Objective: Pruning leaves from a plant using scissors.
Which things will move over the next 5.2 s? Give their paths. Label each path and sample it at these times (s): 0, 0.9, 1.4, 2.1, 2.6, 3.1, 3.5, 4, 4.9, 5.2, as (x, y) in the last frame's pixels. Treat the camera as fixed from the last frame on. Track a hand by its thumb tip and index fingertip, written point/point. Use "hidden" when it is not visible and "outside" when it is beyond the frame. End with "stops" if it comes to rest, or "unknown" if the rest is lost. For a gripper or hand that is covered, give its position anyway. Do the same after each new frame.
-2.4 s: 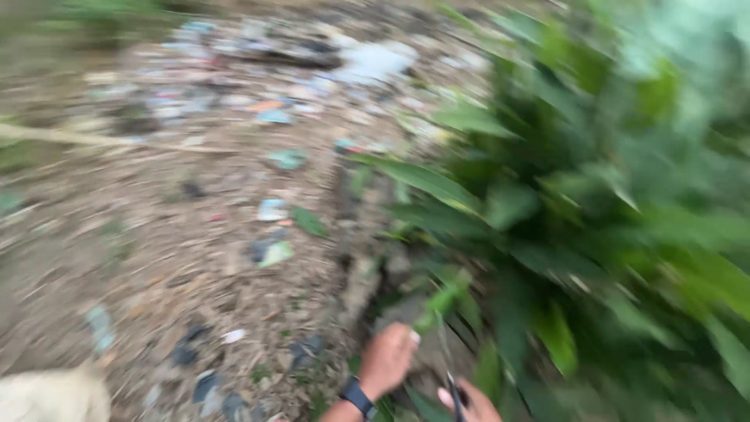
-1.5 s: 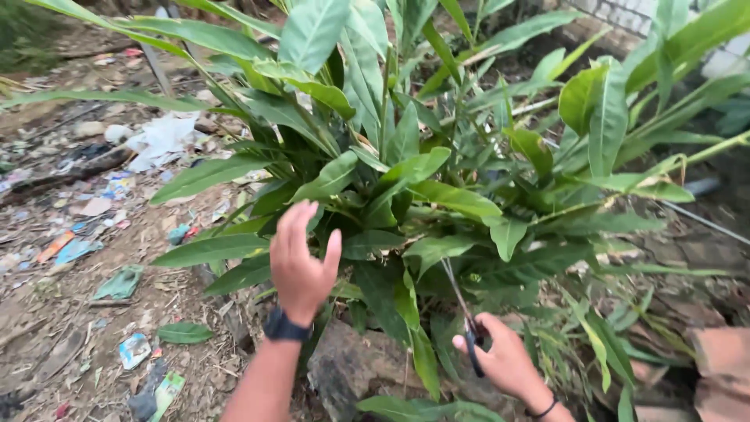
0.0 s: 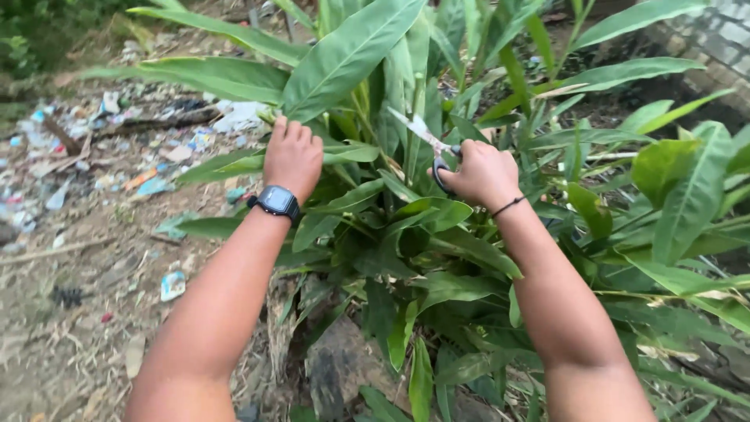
black-handled scissors: (436, 145) (409, 186) (411, 189) (419, 199) (439, 224) (405, 358) (370, 342) (344, 377) (317, 399) (365, 390)
green stem with long leaves: (322, 143) (330, 135) (330, 130) (325, 132) (326, 184) (315, 287) (325, 312) (280, 348) (286, 354) (269, 350)
left hand: (312, 148)/(307, 145) (384, 154)/(383, 145) (389, 152)/(384, 147) (389, 155)/(383, 149) (331, 196)/(330, 183) (299, 270)/(301, 259) (320, 314)/(319, 303) (270, 337)/(276, 326) (285, 363)/(287, 352) (257, 343)/(257, 334)
right hand: (430, 177)/(463, 166) (418, 215)/(441, 188) (421, 219)/(448, 203) (432, 223)/(452, 215) (445, 258)/(470, 234) (401, 387)/(419, 375) (357, 362)/(372, 360) (330, 402)/(347, 395) outside (351, 404)/(350, 411)

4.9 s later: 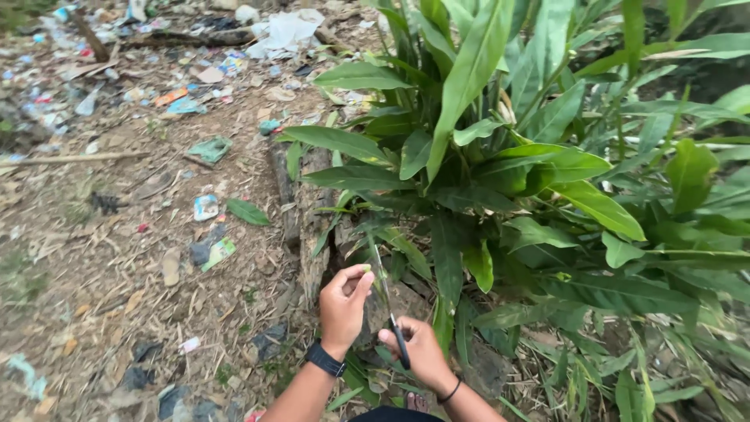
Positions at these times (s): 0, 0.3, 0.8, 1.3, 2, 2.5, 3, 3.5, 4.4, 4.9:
black-handled scissors: (391, 314) (433, 314) (523, 297) (603, 342) (596, 269) (542, 276) (562, 299) (472, 300) (459, 266) (416, 241)
green stem with long leaves: (370, 270) (352, 264) hidden hidden hidden hidden hidden hidden hidden hidden
thin shoot with withered tip: hidden hidden hidden outside (688, 217) (579, 165) (503, 250) hidden hidden hidden
thin green stalk piece: hidden hidden hidden hidden hidden hidden hidden hidden (421, 167) (401, 216)
left hand: (371, 277)/(370, 268) (343, 256)/(341, 248) (502, 236)/(503, 207) (726, 279)/(749, 250) (669, 235)/(653, 231) (585, 182)/(583, 186) (472, 271)/(473, 263) (423, 234)/(418, 217) (415, 158)/(409, 155) (386, 220)/(386, 220)
right hand: (382, 334)/(392, 342) (420, 323)/(416, 330) (499, 313)/(500, 308) (593, 351)/(570, 347) (601, 284)/(565, 286) (537, 292)/(513, 296) (548, 313)/(534, 305) (467, 323)/(467, 318) (458, 278)/(455, 288) (420, 253)/(416, 271)

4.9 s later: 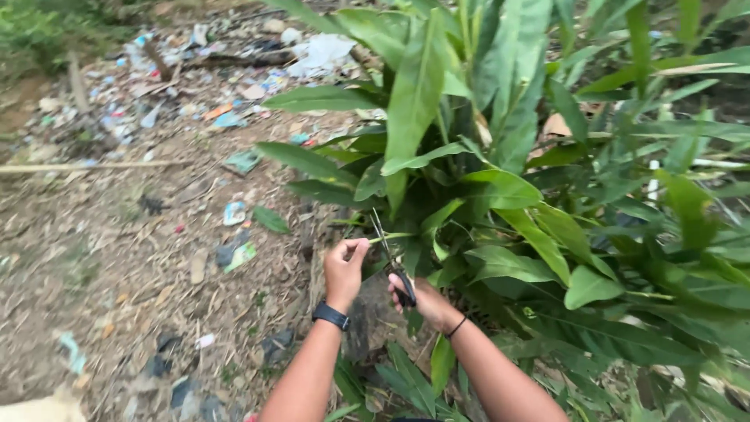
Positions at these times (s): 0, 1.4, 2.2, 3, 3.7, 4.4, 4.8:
black-handled scissors: (393, 265) (370, 330) (241, 377) (183, 297) (216, 158) (317, 95) (387, 122)
thin green stalk piece: (380, 239) (350, 289) (205, 345) (128, 278) hidden hidden hidden
left hand: (363, 242)/(365, 242) (344, 293)/(343, 291) (196, 349)/(206, 347) (123, 283)/(130, 279) (173, 148)/(170, 137) (253, 75)/(258, 66) (276, 39)/(281, 29)
right hand: (394, 277)/(392, 295) (358, 343)/(377, 355) (228, 398)/(248, 390) (171, 304)/(193, 300) (204, 163)/(213, 171) (307, 97)/(308, 105) (386, 115)/(382, 129)

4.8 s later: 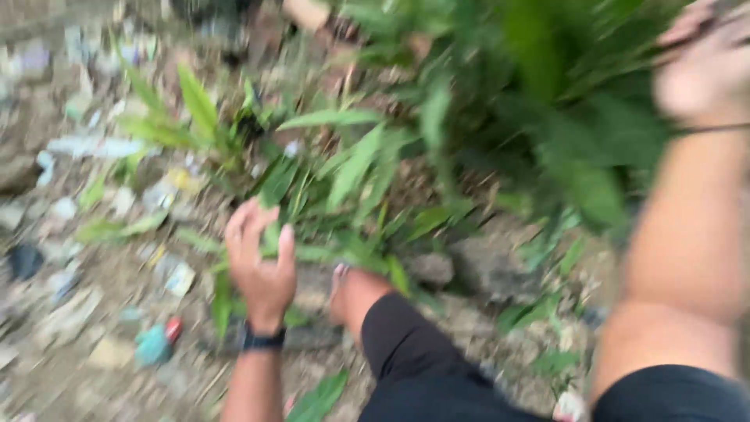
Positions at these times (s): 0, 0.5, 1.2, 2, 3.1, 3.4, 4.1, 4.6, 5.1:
black-handled scissors: (703, 26) (508, 32) (409, 170) (459, 158) (499, 191) (449, 184) (423, 147) (436, 125) (435, 153)
long green leaf: hidden hidden (278, 87) (347, 94) hidden hidden hidden hidden hidden
dark green leaf: hidden hidden (441, 52) (441, 52) (460, 65) (422, 78) (368, 135) (341, 127) hidden
left hand: (287, 229)/(274, 211) (383, 117)/(378, 41) (357, 83)/(365, 112) (385, 88)/(383, 60) (449, 104)/(431, 63) (402, 115)/(403, 117) (337, 166)/(336, 160) (314, 156)/(313, 149) (380, 86)/(379, 41)
right hand: outside/(698, 41) (514, 99)/(496, 107) (406, 207)/(406, 194) (445, 168)/(439, 180) (486, 213)/(463, 198) (440, 196)/(427, 197) (411, 147)/(436, 171) (422, 126)/(441, 147) (421, 160)/(428, 176)

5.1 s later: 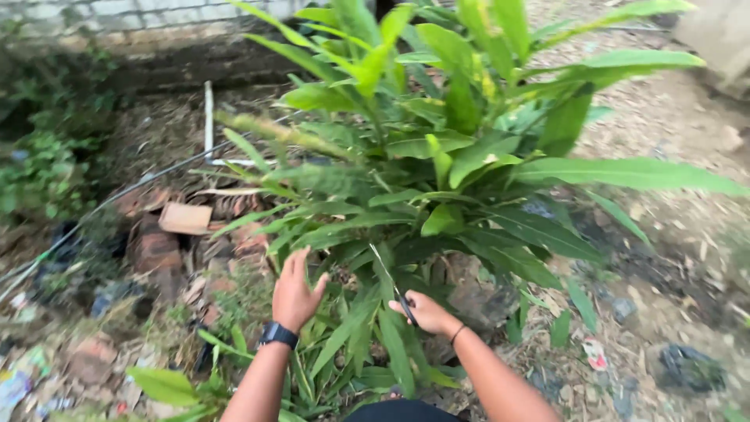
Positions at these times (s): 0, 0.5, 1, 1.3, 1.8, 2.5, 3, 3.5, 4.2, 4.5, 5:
black-handled scissors: (396, 290) (438, 291) (428, 275) (391, 266) (354, 227) (365, 240) (374, 252) (374, 250) (374, 275) (393, 269) (465, 272)
broad bright green leaf: (380, 56) (380, 56) (365, 164) (327, 238) (310, 268) (345, 275) (333, 277) (338, 280) (310, 405) (310, 405) hidden
left hand: (326, 277)/(304, 246) (391, 90)/(340, 45) (365, 203)/(360, 203) (315, 282)/(310, 281) (300, 312)/(294, 314) (346, 325)/(344, 300) (329, 319)/(327, 294) (337, 327)/(341, 307) (294, 229)/(266, 200) (350, 284)/(330, 251) (389, 283)/(381, 247)
right hand: (392, 304)/(403, 311) (431, 308)/(434, 312) (421, 290)/(419, 296) (388, 275)/(397, 286) (345, 235)/(371, 241) (351, 240)/(373, 252) (362, 250)/(375, 268) (365, 252)/(379, 269) (366, 283)/(385, 291) (383, 283)/(395, 289) (454, 288)/(451, 289)

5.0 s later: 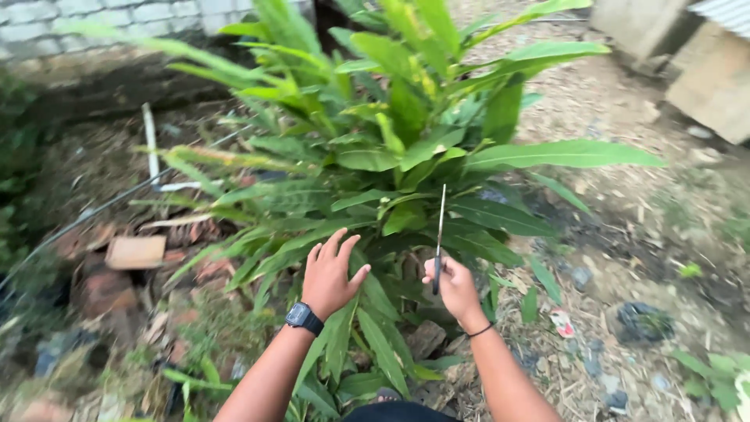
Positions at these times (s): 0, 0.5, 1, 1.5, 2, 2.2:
black-handled scissors: (438, 250) (432, 247) (404, 250) (386, 275) (371, 321) (395, 335)
left hand: (368, 269)/(355, 236) (432, 291)/(428, 247) (406, 287)/(403, 261) (389, 311)/(382, 286) (372, 359)/(368, 330) (380, 367)/(379, 336)
right hand: (430, 266)/(428, 268) (422, 276)/(419, 261) (402, 275)/(397, 264) (393, 296)/(391, 287) (369, 352)/(368, 345) (373, 353)/(368, 343)

